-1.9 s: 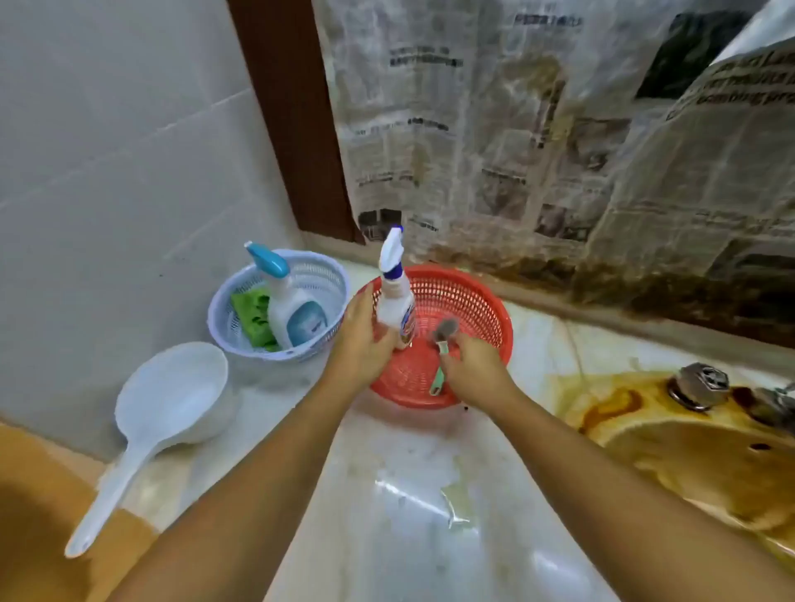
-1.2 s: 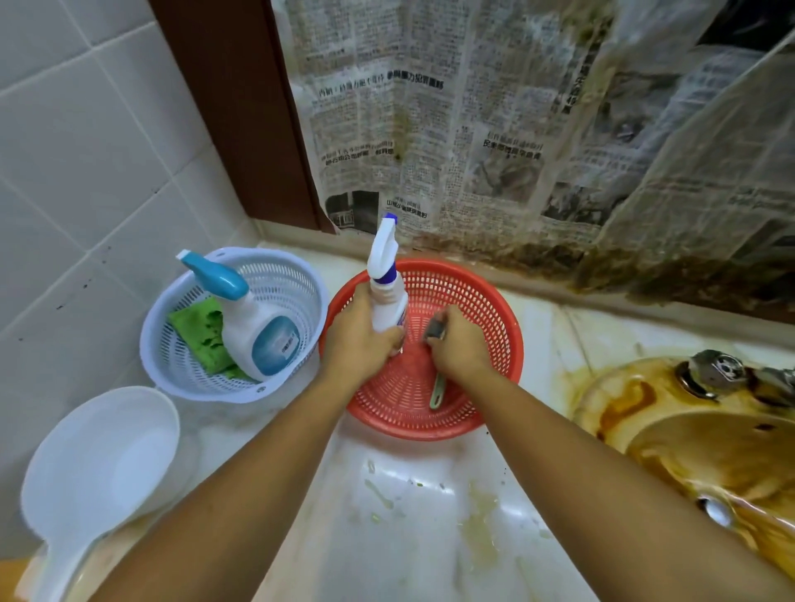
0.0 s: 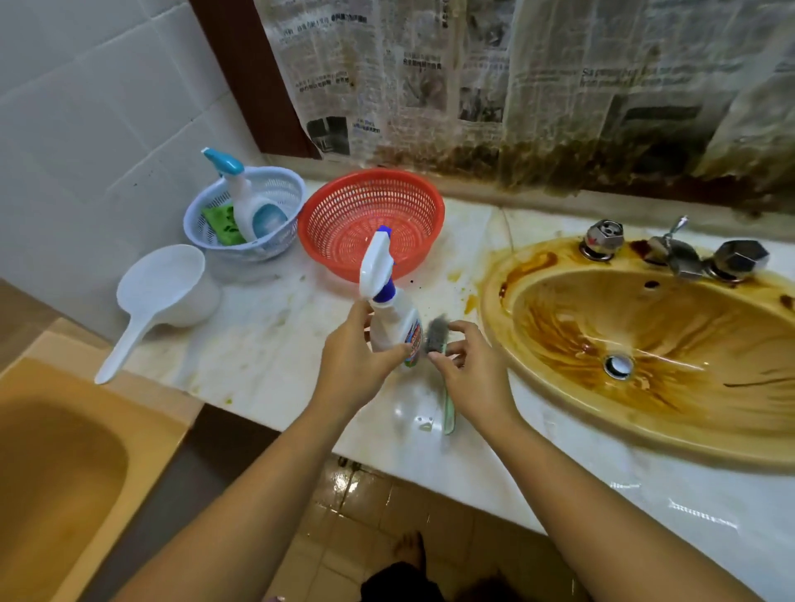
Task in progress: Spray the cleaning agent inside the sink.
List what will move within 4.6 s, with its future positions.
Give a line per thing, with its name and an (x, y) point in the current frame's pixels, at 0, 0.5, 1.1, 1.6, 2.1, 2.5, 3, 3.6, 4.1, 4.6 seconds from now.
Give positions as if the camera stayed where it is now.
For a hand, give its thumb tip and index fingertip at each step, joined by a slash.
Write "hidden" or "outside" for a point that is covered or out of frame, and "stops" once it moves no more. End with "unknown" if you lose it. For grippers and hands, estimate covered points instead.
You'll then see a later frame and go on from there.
white spray bottle with dark blue nozzle: (391, 308) (398, 322) (397, 329) (404, 323) (557, 365) (612, 405) (632, 423) (680, 426) (711, 425) (762, 444)
green-handled scrub brush: (443, 372) (435, 398) stops
left hand: (412, 350)/(388, 310) (411, 368)/(389, 321) (400, 378)/(401, 312) (412, 379)/(414, 311) (550, 440)/(563, 349) (639, 481)/(600, 401) (658, 494)/(625, 439) (704, 502)/(673, 429) (721, 501)/(692, 419) (765, 517)/(742, 420)
right hand: (432, 353)/(446, 326) (428, 378)/(446, 352) (424, 359)/(446, 333) (395, 309)/(403, 291) (575, 294)/(594, 277) (607, 315)/(599, 336) (639, 342)/(632, 357) (686, 357)/(688, 365) (741, 357)/(733, 366) outside/(791, 387)

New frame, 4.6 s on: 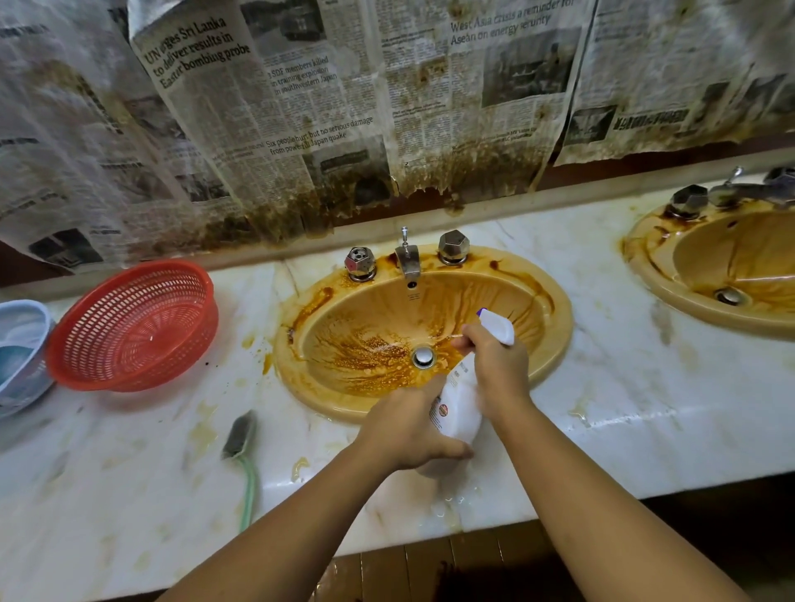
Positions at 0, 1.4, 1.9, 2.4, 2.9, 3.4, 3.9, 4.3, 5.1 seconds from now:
white spray bottle with dark blue nozzle: (462, 391) (549, 404) (586, 390) (612, 378) (545, 403) (438, 420) (324, 400) (304, 371) (330, 325)
left hand: (476, 447)/(456, 377) (590, 448)/(528, 399) (638, 421)/(574, 390) (681, 405)/(597, 381) (599, 418)/(529, 390) (482, 441)/(432, 418) (340, 435)/(321, 403) (307, 406)/(300, 376) (336, 356)/(319, 328)
right hand: (464, 331)/(459, 342) (522, 331)/(526, 343) (533, 326)/(543, 341) (552, 310)/(564, 323) (472, 358)/(486, 371) (382, 366)/(384, 370) (310, 339)/(320, 350) (302, 317)/(312, 328) (338, 277)/(341, 287)

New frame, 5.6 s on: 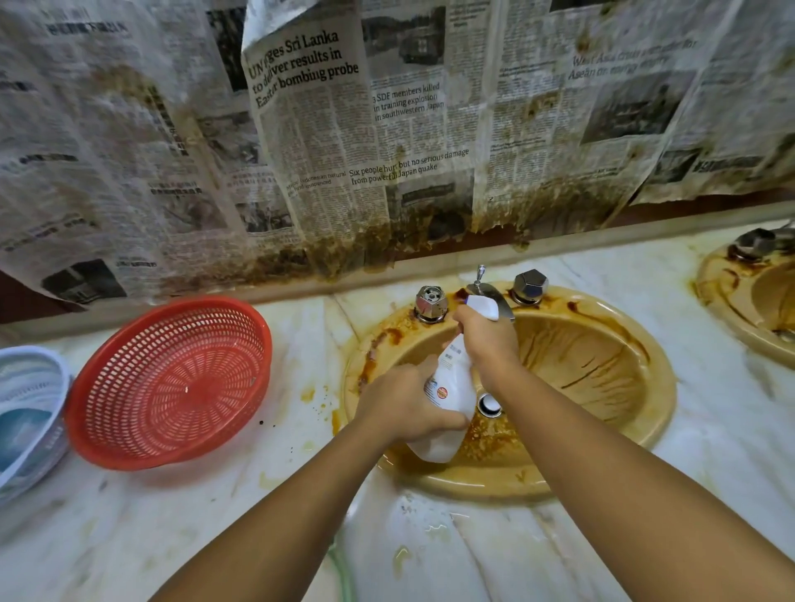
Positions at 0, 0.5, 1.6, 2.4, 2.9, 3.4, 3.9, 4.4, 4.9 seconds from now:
white spray bottle with dark blue nozzle: (452, 379) (516, 385) (575, 375) (639, 341) (684, 376) (728, 390) (708, 396) (774, 468) outside
left hand: (469, 419)/(442, 382) (533, 428)/(502, 387) (583, 415)/(536, 379) (632, 383)/(590, 354) (673, 414)/(626, 388) (710, 434)/(659, 382) (684, 436)/(635, 388) (762, 517)/(703, 460) outside/(731, 560)
right hand: (454, 311)/(457, 324) (509, 323)/(515, 335) (541, 314)/(542, 330) (596, 290)/(594, 306) (643, 317)/(647, 333) (688, 333)/(699, 350) (661, 333)/(661, 347) (737, 395)/(725, 411) (775, 469)/(754, 482)

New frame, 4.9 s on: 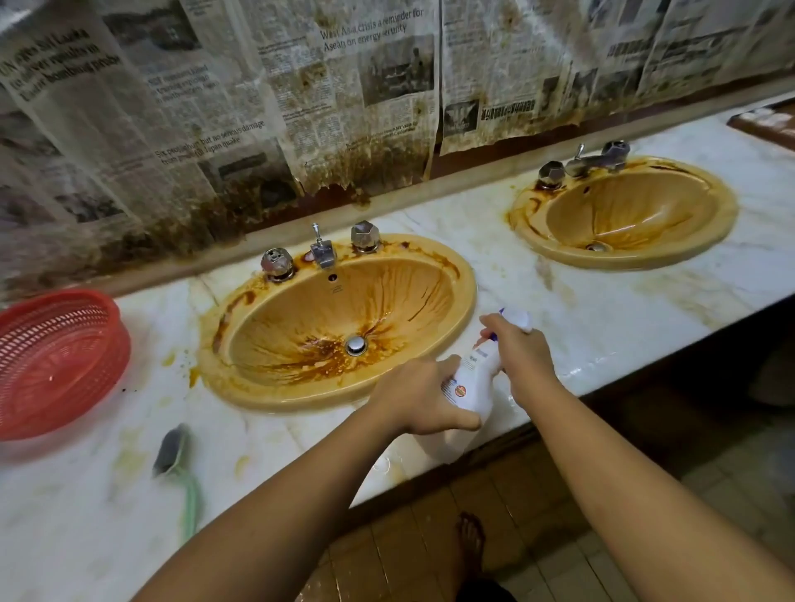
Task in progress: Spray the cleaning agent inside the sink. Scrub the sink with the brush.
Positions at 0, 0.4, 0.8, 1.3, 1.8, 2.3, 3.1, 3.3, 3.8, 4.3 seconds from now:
white spray bottle with dark blue nozzle: (473, 379) (450, 422) (412, 451) (356, 492) (229, 484) (40, 466) (71, 475) (83, 476) (70, 474) (70, 474)
green-handled scrub brush: (185, 478) (185, 478) (185, 478) (185, 478) (185, 478) (185, 478) (197, 472) (216, 465) (280, 445) (322, 390)
left hand: (481, 421)/(453, 392) (463, 464)/(432, 425) (441, 487)/(395, 453) (391, 520)/(341, 507) (262, 528)/(217, 466) (90, 510)/(28, 442) (107, 526)/(88, 457) (129, 516)/(86, 504) (220, 467)/(217, 450) (250, 416)/(239, 393)
right hand: (482, 322)/(479, 338) (453, 348)/(453, 370) (391, 375)/(394, 398) (307, 422)/(317, 425) (196, 468)/(185, 430) (116, 470)/(111, 455) (185, 466)/(190, 468) (200, 458)/(203, 455) (266, 434)/(264, 428) (313, 379)/(305, 377)

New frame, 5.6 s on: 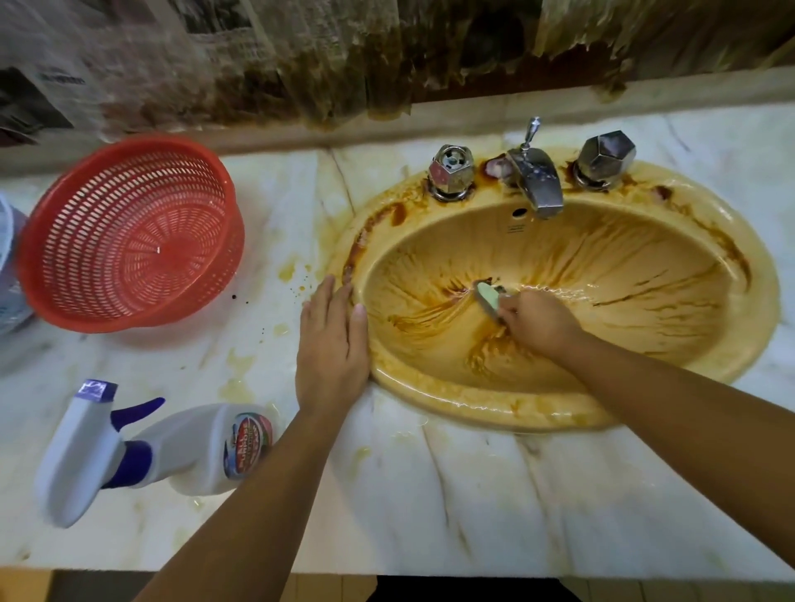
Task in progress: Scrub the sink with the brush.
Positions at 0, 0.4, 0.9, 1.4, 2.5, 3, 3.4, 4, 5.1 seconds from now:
green-handled scrub brush: (502, 310) (482, 306) (421, 342) (459, 348) (412, 323) (447, 340) (454, 291) (492, 326) (452, 345)
right hand: (502, 311)/(502, 317) (477, 308)/(472, 304) (418, 352)/(408, 348) (452, 346)/(446, 346) (403, 325)/(398, 331) (439, 340)/(436, 342) (440, 293)/(445, 283) (491, 330)/(497, 332) (447, 345)/(450, 354)

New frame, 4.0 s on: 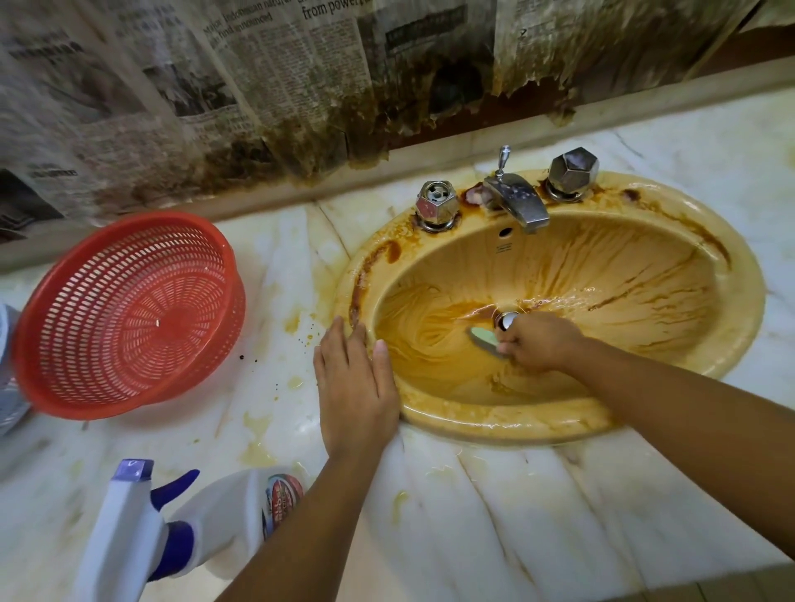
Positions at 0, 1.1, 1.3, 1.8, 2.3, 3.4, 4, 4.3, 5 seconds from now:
green-handled scrub brush: (501, 344) (467, 369) (454, 328) (445, 377) (468, 353) (495, 354) (483, 386) (508, 370) (634, 387)
left hand: (374, 342)/(357, 320) (376, 341)/(359, 324) (377, 341)/(358, 323) (375, 341)/(359, 324) (373, 340)/(359, 324) (373, 339)/(359, 322) (375, 341)/(360, 321) (424, 373)/(422, 360) (624, 373)/(621, 367)
right hand: (500, 348)/(506, 349) (462, 370)/(466, 379) (445, 328)/(455, 336) (443, 385)/(447, 401) (461, 354)/(463, 354) (486, 359)/(490, 361) (477, 388)/(505, 408) (501, 367)/(498, 381) (644, 372)/(630, 358)

